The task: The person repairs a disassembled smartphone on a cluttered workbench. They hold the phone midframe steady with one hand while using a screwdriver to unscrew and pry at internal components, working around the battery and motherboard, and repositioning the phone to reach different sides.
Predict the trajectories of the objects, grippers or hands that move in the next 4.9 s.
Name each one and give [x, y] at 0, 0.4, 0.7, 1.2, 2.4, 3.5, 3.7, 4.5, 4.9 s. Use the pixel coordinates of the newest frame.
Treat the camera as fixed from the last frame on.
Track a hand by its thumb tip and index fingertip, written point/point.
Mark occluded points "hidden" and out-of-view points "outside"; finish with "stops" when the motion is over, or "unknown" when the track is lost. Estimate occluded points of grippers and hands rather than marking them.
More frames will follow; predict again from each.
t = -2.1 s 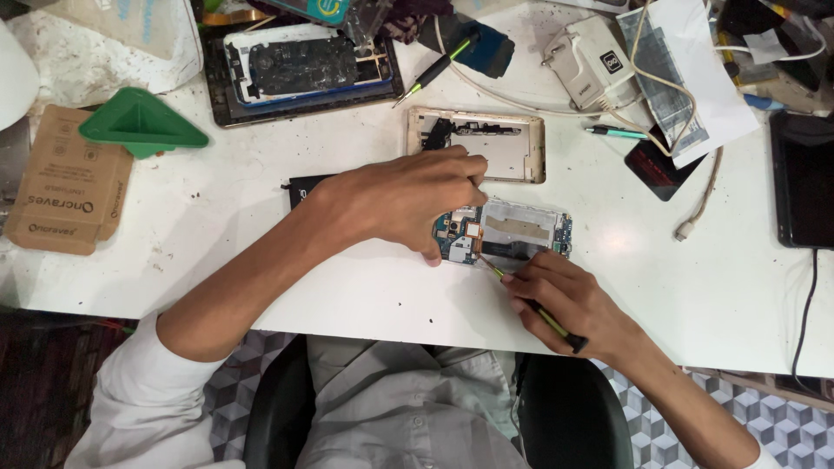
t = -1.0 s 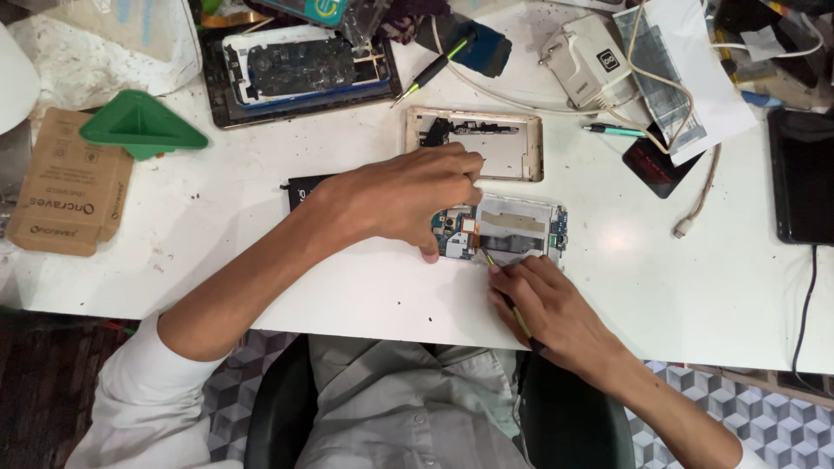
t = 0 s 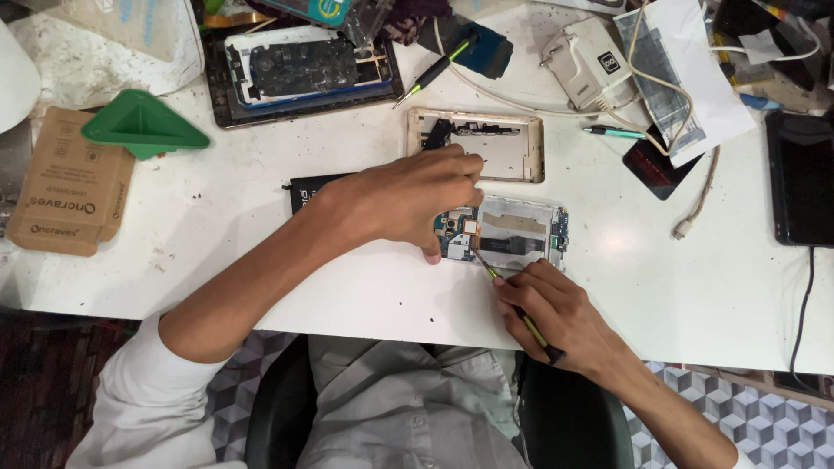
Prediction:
black and green screwdriver: [520, 310] [519, 308] [519, 308] [500, 292] [499, 288] [517, 247] [524, 240] [620, 219] [647, 210]
left hand: [430, 265]/[465, 212] [427, 264]/[455, 215] [428, 266]/[455, 216] [429, 269]/[461, 216] [425, 266]/[452, 218] [427, 264]/[452, 218] [430, 265]/[446, 218] [426, 267]/[452, 218] [425, 267]/[454, 217]
right hand: [505, 308]/[500, 288] [506, 308]/[502, 288] [505, 308]/[502, 289] [496, 303]/[490, 282] [498, 302]/[495, 284] [504, 259]/[499, 247] [515, 259]/[507, 242] [570, 252]/[602, 223] [594, 239]/[632, 212]

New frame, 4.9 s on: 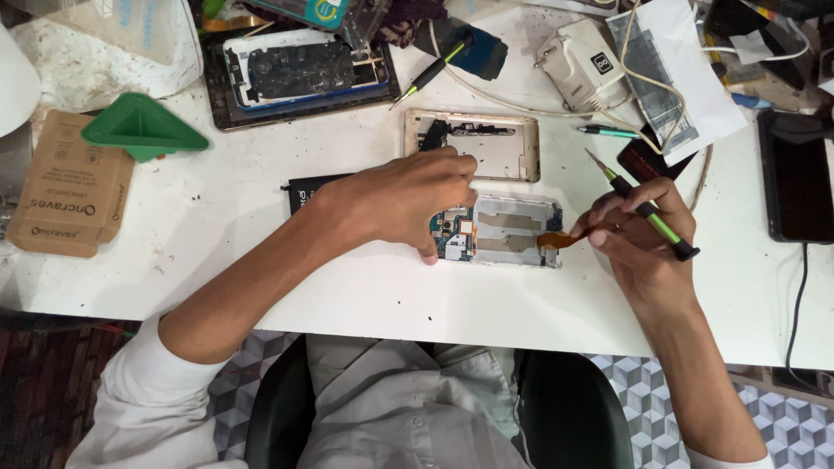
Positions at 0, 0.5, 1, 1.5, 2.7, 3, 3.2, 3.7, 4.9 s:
black and green screwdriver: [642, 208] [622, 215] [533, 304] [539, 302] [513, 262] [509, 262] [507, 262] [537, 272] [523, 282]
left hand: [423, 268]/[452, 218] [428, 265]/[461, 210] [427, 264]/[463, 208] [427, 265]/[461, 210] [430, 263]/[464, 206] [429, 264]/[464, 208] [429, 266]/[466, 208] [430, 262]/[468, 206] [430, 262]/[473, 203]
right hand: [591, 238]/[628, 211] [602, 212]/[592, 214] [521, 305]/[517, 281] [529, 301]/[529, 289] [519, 287]/[495, 265] [513, 287]/[487, 264] [507, 283]/[485, 264] [516, 279]/[498, 264] [501, 281]/[503, 270]

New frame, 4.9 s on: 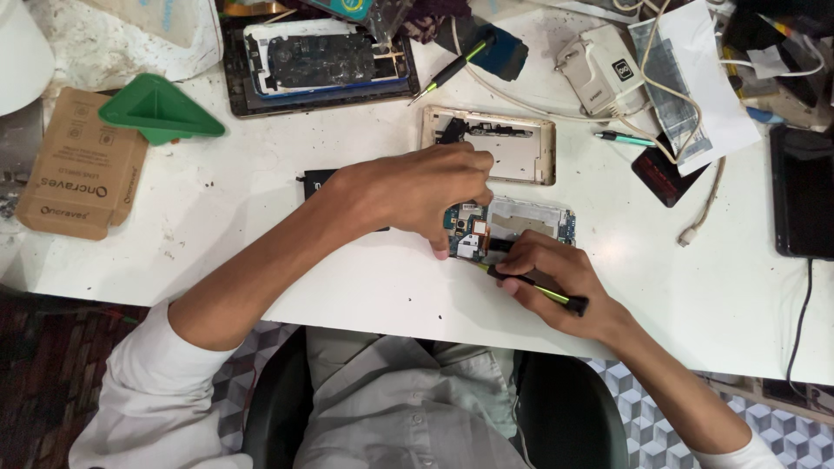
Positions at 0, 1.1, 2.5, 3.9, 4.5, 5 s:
black and green screwdriver: [528, 285] [500, 305] [511, 313] [558, 293] [536, 306] [506, 310]
right hand: [506, 283]/[508, 272] [496, 313]/[494, 305] [502, 306]/[494, 288] [542, 286]/[543, 276] [525, 302]/[523, 292] [507, 330]/[497, 306]

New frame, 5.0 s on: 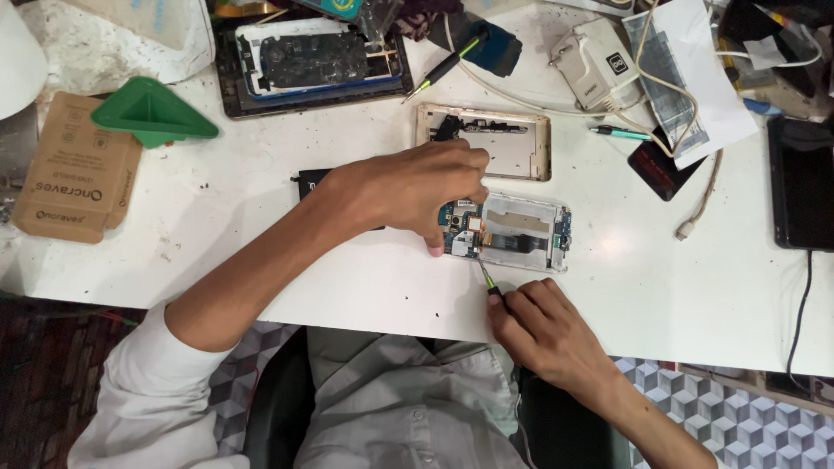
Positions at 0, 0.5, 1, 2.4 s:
black and green screwdriver: [506, 306] [510, 301] [507, 298] [513, 247]
right hand: [507, 327]/[496, 302] [525, 321]/[501, 297] [504, 316]/[504, 296] [506, 260]/[502, 253]

